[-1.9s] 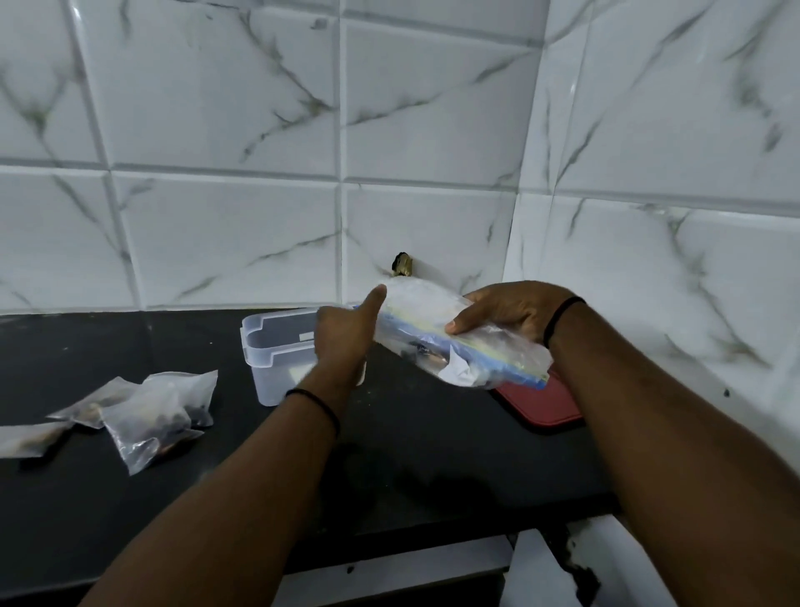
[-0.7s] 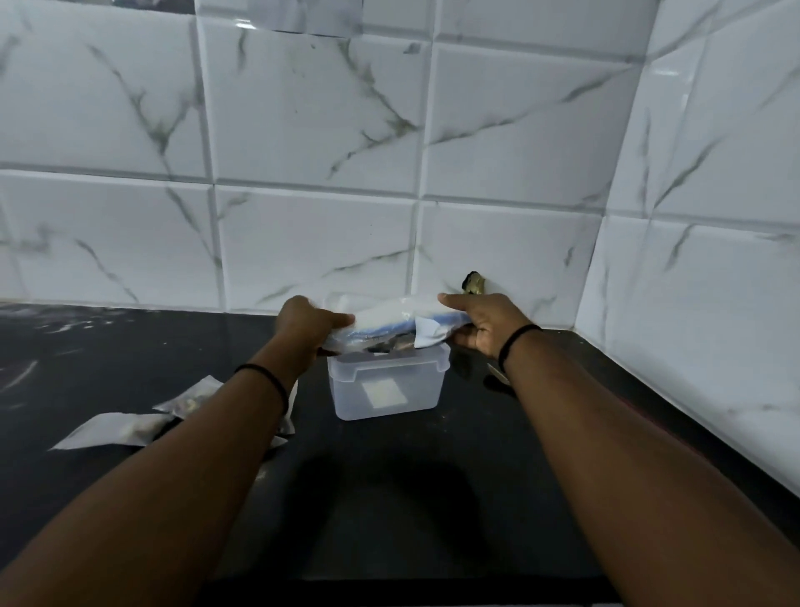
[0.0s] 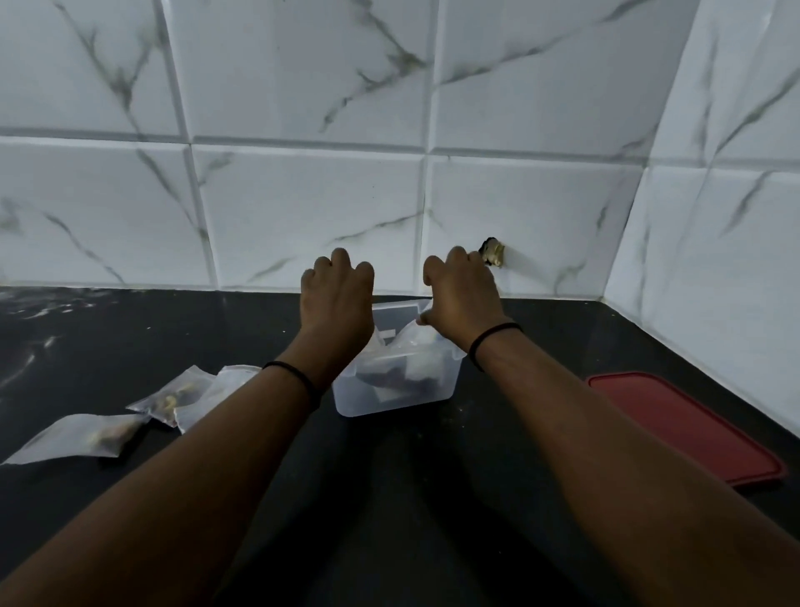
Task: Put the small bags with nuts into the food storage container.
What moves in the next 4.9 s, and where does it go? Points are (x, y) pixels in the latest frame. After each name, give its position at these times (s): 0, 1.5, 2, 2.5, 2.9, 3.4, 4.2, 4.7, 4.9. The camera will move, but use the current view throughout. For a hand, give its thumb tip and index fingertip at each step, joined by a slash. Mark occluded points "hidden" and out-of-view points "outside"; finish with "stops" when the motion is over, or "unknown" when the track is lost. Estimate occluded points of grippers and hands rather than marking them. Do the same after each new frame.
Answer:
large zip bag with blue seal: (400, 357) (411, 372) stops
clear plastic food container: (398, 367) (406, 360) (411, 357) stops
small bag of dark mixed nuts: (210, 400) (210, 400) (210, 400) (210, 400) (210, 400) (243, 421) (323, 419) (351, 411) (383, 373)
small bag of mixed nuts: (260, 387) (260, 387) (260, 387) (260, 387) (260, 387) (235, 386) (272, 397) (295, 361) (317, 339)
left hand: (350, 304)/(355, 295) (387, 357)/(362, 331) (392, 365)/(342, 305) (394, 384)/(344, 311) (341, 374)/(323, 341) (209, 405)/(184, 396) (263, 370)/(232, 393) (283, 356)/(266, 355) (310, 313)/(305, 319)
right hand: (418, 314)/(433, 283) (448, 366)/(449, 334) (463, 364)/(473, 326) (464, 374)/(486, 333) (458, 368)/(463, 364) (259, 391)/(282, 393) (331, 376)/(332, 383) (358, 370)/(364, 379) (397, 327)/(402, 336)

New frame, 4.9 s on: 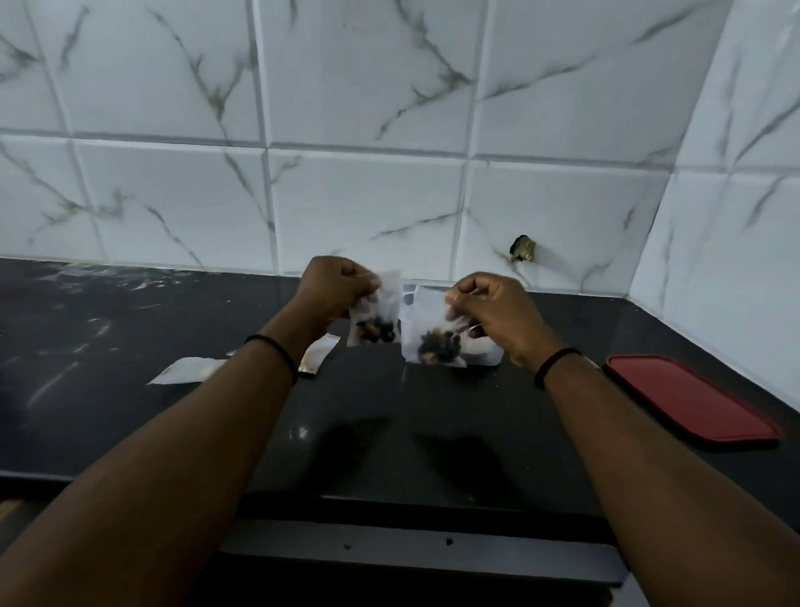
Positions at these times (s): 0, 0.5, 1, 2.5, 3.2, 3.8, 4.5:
small bag of dark mixed nuts: (438, 329) (482, 287) (471, 312) hidden hidden hidden hidden
small bag of mixed nuts: (375, 310) (434, 291) (432, 319) hidden hidden hidden hidden
small bag of pale nuts: (319, 354) hidden hidden (303, 353) (313, 341) (370, 305) (485, 291)
small bag of nuts and raisins: (253, 350) (253, 350) (253, 350) (276, 348) (280, 344) (322, 298) (429, 294)
left hand: (378, 283)/(374, 288) (435, 259)/(437, 263) (436, 293)/(443, 284) (252, 328)/(250, 332) (288, 321)/(278, 328) (328, 263)/(325, 266) (410, 274)/(416, 276)
right hand: (449, 294)/(452, 302) (488, 259)/(486, 265) (467, 287)/(465, 290) (328, 334)/(337, 341) (322, 324)/(324, 326) (374, 268)/(377, 276) (466, 276)/(475, 271)

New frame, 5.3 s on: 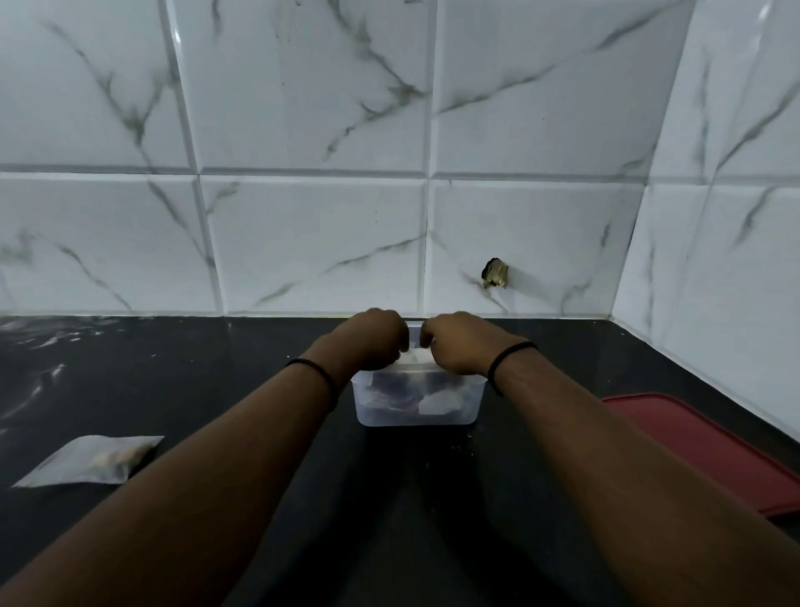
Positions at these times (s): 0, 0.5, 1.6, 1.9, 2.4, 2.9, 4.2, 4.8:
red container lid: (712, 448) (712, 448) (712, 448) (712, 448) (712, 448) (712, 448) (726, 458) (702, 427)
small bag with a few nuts: (91, 461) (91, 461) (154, 423) (190, 400) (334, 347) (407, 342) hidden hidden
left hand: (393, 345)/(406, 344) (339, 314)/(348, 310) (112, 401)/(105, 403) (158, 378)/(154, 372) (297, 363)/(301, 371) (391, 331)/(378, 339) (563, 428)/(549, 426) (556, 401)/(538, 364)
right hand: (436, 341)/(424, 341) (420, 314)/(416, 310) (139, 424)/(170, 399) (191, 416)/(192, 415) (345, 374)/(351, 372) (425, 334)/(433, 334) (651, 441)/(659, 445) (727, 408)/(725, 403)

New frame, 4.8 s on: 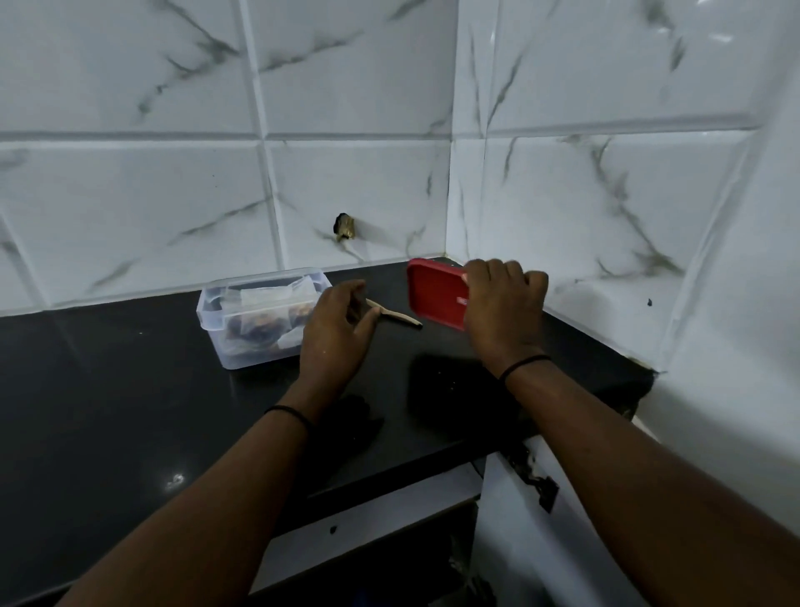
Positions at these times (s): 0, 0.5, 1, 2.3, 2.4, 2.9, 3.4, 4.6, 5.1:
clear plastic food container: (264, 320) (264, 320) (264, 320) (264, 320) (264, 320) (264, 320) (264, 320) (268, 324) (270, 295)
red container lid: (450, 295) (306, 252) (248, 254) (266, 287) (266, 287) (266, 288) (266, 289) (263, 289) (266, 265)
left hand: (376, 308)/(362, 283) (252, 257)/(256, 268) (180, 265)/(177, 264) (200, 298)/(204, 279) (204, 301)/(199, 277) (206, 303)/(216, 273) (212, 303)/(216, 275) (249, 337)/(231, 328) (249, 306)/(234, 304)
right hand: (479, 288)/(478, 285) (357, 232)/(385, 190) (306, 253)/(316, 231) (315, 280)/(316, 271) (315, 283)/(318, 271) (310, 285)/(307, 260) (313, 284)/(310, 267) (304, 314)/(318, 304) (304, 298)/(316, 296)

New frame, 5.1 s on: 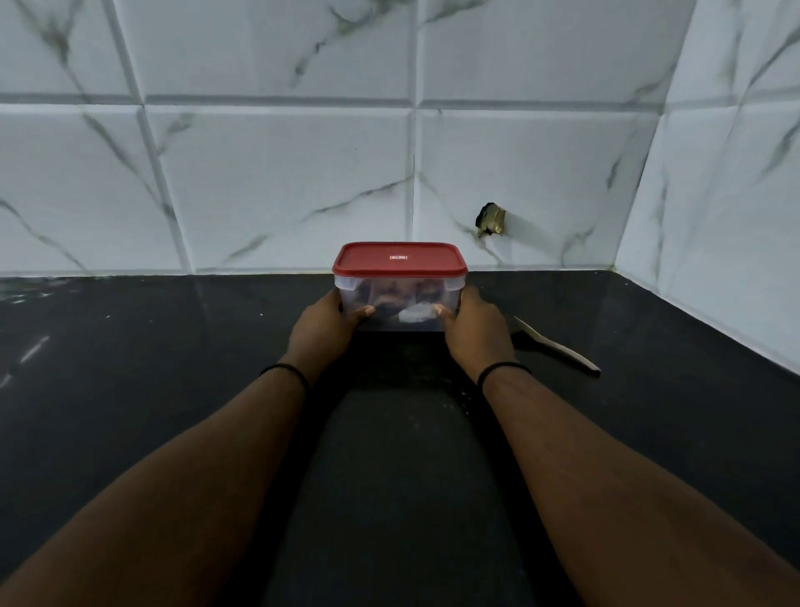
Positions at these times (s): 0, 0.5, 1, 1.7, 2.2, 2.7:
clear plastic food container: (400, 295) (402, 274) stops
red container lid: (400, 258) (402, 242) stops
wooden spoon: (556, 345) (556, 345) (556, 345) (546, 341) (416, 323) (410, 313)
left hand: (373, 304)/(356, 298) (377, 282)/(360, 273) (373, 286)/(351, 284) (372, 329)/(361, 330) (369, 317)/(361, 302) (380, 321)/(373, 317)
right hand: (438, 305)/(452, 303) (436, 280)/(451, 279) (439, 280)/(456, 277) (559, 350)/(559, 344) (427, 319)/(420, 318) (421, 315)/(417, 298)

